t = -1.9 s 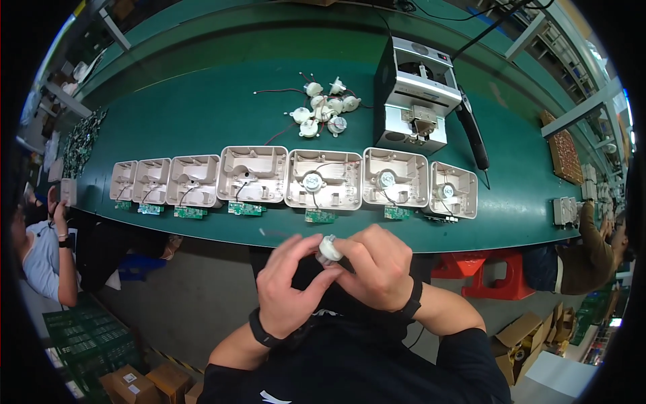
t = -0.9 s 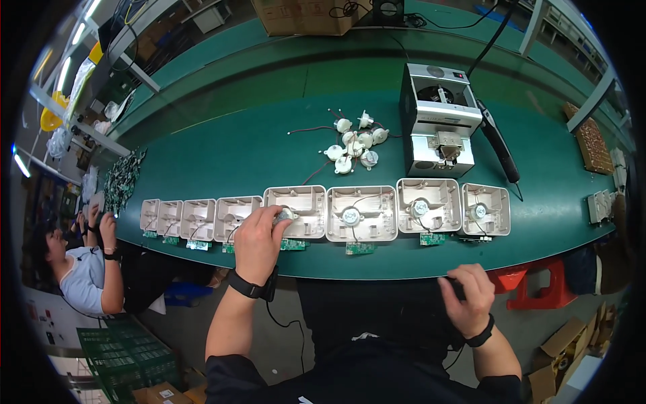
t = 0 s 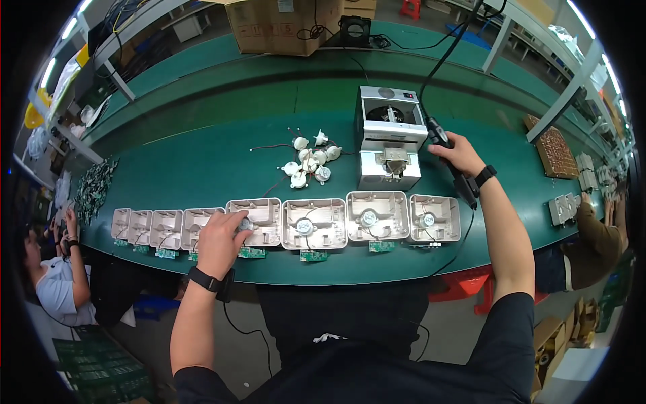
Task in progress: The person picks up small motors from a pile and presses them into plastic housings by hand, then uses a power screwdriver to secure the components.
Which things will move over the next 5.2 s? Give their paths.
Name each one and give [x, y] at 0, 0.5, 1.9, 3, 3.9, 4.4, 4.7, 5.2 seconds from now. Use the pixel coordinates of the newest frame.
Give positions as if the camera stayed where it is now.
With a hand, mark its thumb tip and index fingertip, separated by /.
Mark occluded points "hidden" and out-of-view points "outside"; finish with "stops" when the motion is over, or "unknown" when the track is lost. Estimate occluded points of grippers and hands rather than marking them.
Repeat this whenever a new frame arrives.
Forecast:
black electric screwdriver: [451, 162] [505, 182] [498, 197] [431, 115] [512, 199] [499, 193] [489, 185] [440, 115]
small white motor: [244, 224] [258, 230] stops
left hand: [248, 234]/[243, 215] [257, 243]/[253, 220] [223, 240]/[219, 234] [253, 224]/[237, 203] [243, 225]/[231, 203] [242, 224]/[230, 203] [242, 225]/[230, 204] [250, 227]/[237, 204]
right hand: [429, 148]/[436, 149] [502, 160]/[502, 163] [501, 177]/[501, 180] [413, 92]/[415, 99] [492, 179]/[493, 180] [475, 175]/[478, 179] [472, 171]/[475, 176] [415, 93]/[416, 102]

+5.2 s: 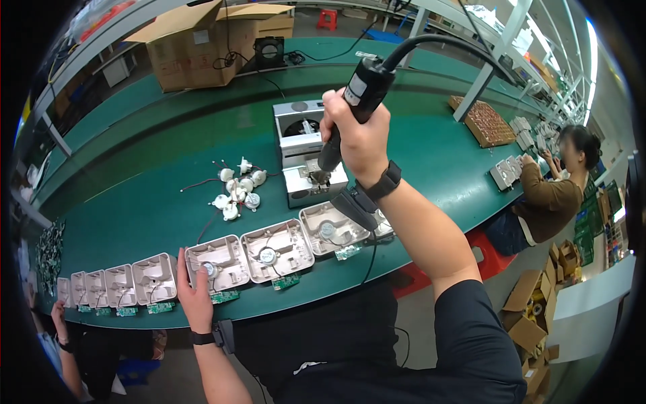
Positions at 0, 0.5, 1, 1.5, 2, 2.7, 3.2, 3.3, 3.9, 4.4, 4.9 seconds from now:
black electric screwdriver: [354, 111] [432, 174] [419, 180] [409, 150] [373, 143] [379, 190] [360, 125] [343, 120] [355, 183] [349, 177] [338, 148]
small white motor: [208, 270] [208, 270] [208, 270] [208, 270] [208, 270] [208, 270] [208, 270] [208, 270] [208, 270] [208, 270] [225, 266]
white plastic housing: [218, 265] [218, 265] [218, 265] [218, 265] [218, 265] [218, 265] [218, 265] [218, 265] [218, 265] [218, 265] [233, 262]
right hand: [328, 97]/[330, 106] [417, 156]/[419, 149] [404, 167]/[407, 164] [386, 134]/[387, 133] [350, 127]/[351, 128] [358, 181]/[363, 178] [336, 112]/[339, 108] [325, 108]/[329, 108] [326, 182]/[331, 171] [323, 172]/[328, 164] [309, 134]/[314, 130]

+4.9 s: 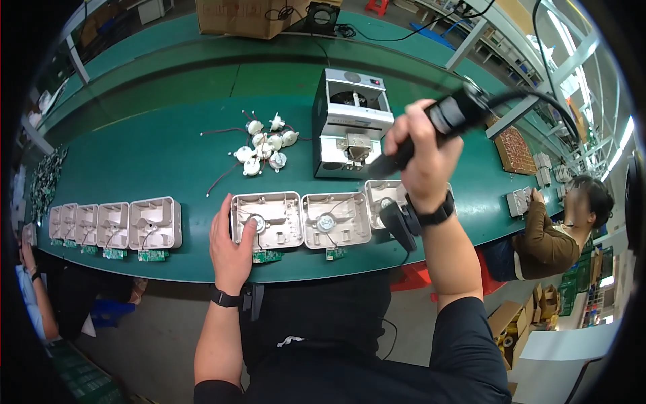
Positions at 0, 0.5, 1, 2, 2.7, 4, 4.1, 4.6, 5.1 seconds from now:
black electric screwdriver: [429, 131] [415, 194] [399, 180] [402, 189] [416, 107] [423, 108] [426, 112] [413, 125] [344, 186]
small white motor: [256, 224] [261, 221] [261, 221] [283, 222] [312, 222] stops
white plastic housing: [266, 220] [271, 219] [271, 219] [293, 220] [321, 220] stops
white plastic housing: [336, 220] [341, 217] [341, 217] [356, 219] [390, 215] stops
white plastic housing: [391, 204] hidden hidden hidden hidden hidden hidden hidden [434, 205]
white plastic housing: [439, 197] [439, 197] [439, 197] [449, 210] [464, 205] stops
right hand: [408, 108]/[408, 107] [385, 191]/[392, 170] [370, 175]/[378, 162] [378, 183]/[382, 172] [398, 87]/[398, 86] [409, 88]/[407, 88] [411, 91]/[408, 93] [398, 103]/[398, 104] [304, 193]/[315, 172]

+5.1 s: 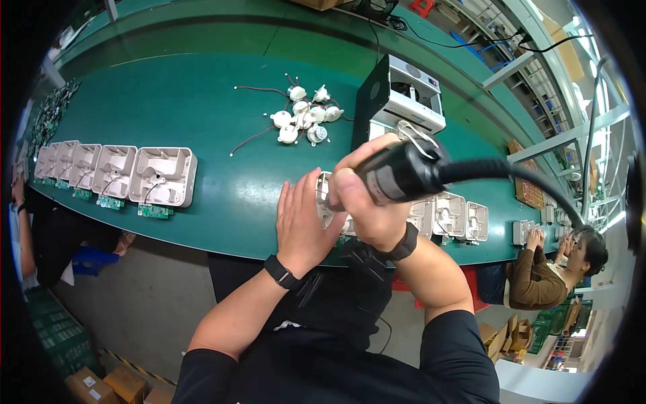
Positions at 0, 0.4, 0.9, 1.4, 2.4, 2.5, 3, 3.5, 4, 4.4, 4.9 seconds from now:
black electric screwdriver: [384, 180] [388, 171] [247, 195] [314, 199] [442, 146] [442, 146] [499, 180] [510, 257] [493, 247] [489, 252] [467, 305]
small white motor: [325, 204] [325, 204] [325, 204] [325, 204] [467, 176] [376, 121] stops
white plastic housing: [335, 204] [335, 204] [335, 204] [335, 204] [470, 176] [387, 128] stops
white plastic housing: [418, 215] [418, 215] [418, 215] [418, 215] [452, 162] [467, 164] stops
white plastic housing: [449, 215] [449, 215] [449, 215] [448, 213] [488, 172] [498, 172] stops
white plastic housing: [476, 222] [476, 222] [476, 222] [476, 222] [515, 189] [520, 185] stops
white plastic housing: [163, 177] [163, 177] [163, 177] [163, 177] [163, 177] [163, 177] [163, 177] [163, 177] [163, 177] [175, 183] [213, 199]
white plastic housing: [114, 171] [114, 171] [114, 171] [114, 171] [114, 171] [114, 171] [114, 171] [114, 171] [114, 171] [124, 178] [133, 189]
white plastic housing: [84, 166] [84, 166] [84, 166] [84, 166] [84, 166] [84, 166] [84, 166] [84, 166] [84, 166] [91, 176] [86, 182]
left hand: [339, 210]/[319, 170] [338, 214]/[316, 169] [290, 241]/[283, 217] [327, 250]/[322, 231] [435, 182]/[426, 179] [435, 183]/[426, 180] [479, 217]/[468, 199] [389, 284]/[393, 243] [92, 173]/[73, 166] [79, 175]/[76, 171] [84, 176]/[84, 173]
right hand: [339, 177]/[356, 158] [345, 167]/[363, 148] [375, 224]/[406, 193] [455, 224]/[467, 225] [500, 169]/[506, 174] [503, 166]/[509, 170] [536, 167]/[509, 160] [519, 235]/[507, 245] [500, 231]/[502, 228] [497, 235]/[498, 232] [467, 271]/[491, 251]

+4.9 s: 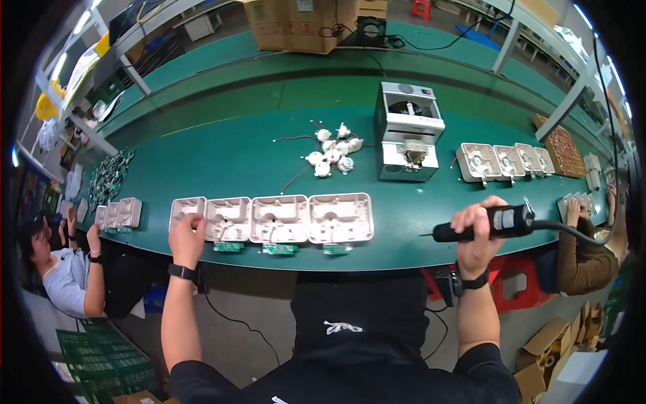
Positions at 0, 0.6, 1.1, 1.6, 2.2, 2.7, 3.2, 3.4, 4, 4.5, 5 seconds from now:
black electric screwdriver: [485, 224] [427, 249] [444, 252] [447, 246] [441, 270] [458, 233] [473, 188] [413, 103] [381, 105] [357, 121] [357, 121]
white plastic housing: [227, 219] [204, 209] stops
white plastic housing: [188, 216] [170, 207] [154, 199] stops
bunch of small white motors: [320, 163] [320, 163] [217, 154] [195, 107] [210, 124] [242, 113] [207, 100] [181, 95] [199, 132] [108, 125] [223, 290]
left hand: [203, 219]/[200, 218] [202, 209]/[198, 207] [226, 165]/[226, 149] [218, 106]/[219, 106] [230, 126]/[230, 127] [253, 121]/[262, 112] [229, 93]/[236, 92] [195, 68]/[208, 73] [216, 140]/[217, 122] [136, 116]/[151, 106] [216, 273]/[253, 269]
right hand: [478, 209]/[486, 200] [431, 226]/[442, 222] [451, 231]/[461, 227] [448, 224]/[458, 222] [439, 248]/[456, 243] unknown

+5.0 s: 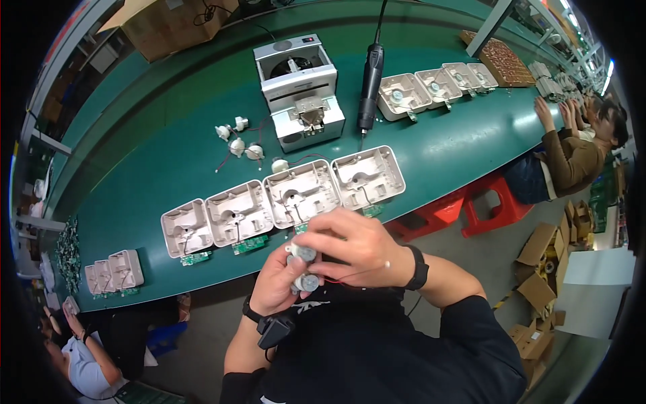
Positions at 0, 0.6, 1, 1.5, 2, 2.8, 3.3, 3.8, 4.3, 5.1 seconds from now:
bunch of small white motors: [303, 271] [314, 272] [317, 270] [355, 241] hidden hidden [327, 268] [314, 279] [307, 286] [280, 273]
small white motor: [304, 252] [325, 262] [334, 262] [395, 178] [383, 158] [359, 184] [358, 182] [355, 182] [355, 182] hidden
small white motor: hidden hidden hidden hidden hidden hidden [322, 255] [315, 267] [307, 262] [293, 207]
left hand: [295, 257]/[317, 240] [333, 272]/[328, 244] [336, 270]/[329, 244] [367, 239]/[367, 196] [363, 234]/[360, 203] [365, 234]/[361, 202] [340, 263]/[328, 215] [335, 283]/[311, 224] [328, 281]/[299, 229] [275, 254]/[278, 234]
right hand: [321, 255]/[308, 238] [339, 269]/[332, 245] [340, 271]/[333, 252] [402, 186]/[400, 170] [390, 169]/[388, 153] [372, 190]/[363, 181] [367, 188]/[356, 177] [332, 270]/[325, 255] [322, 273]/[320, 254] [309, 218]/[291, 201]

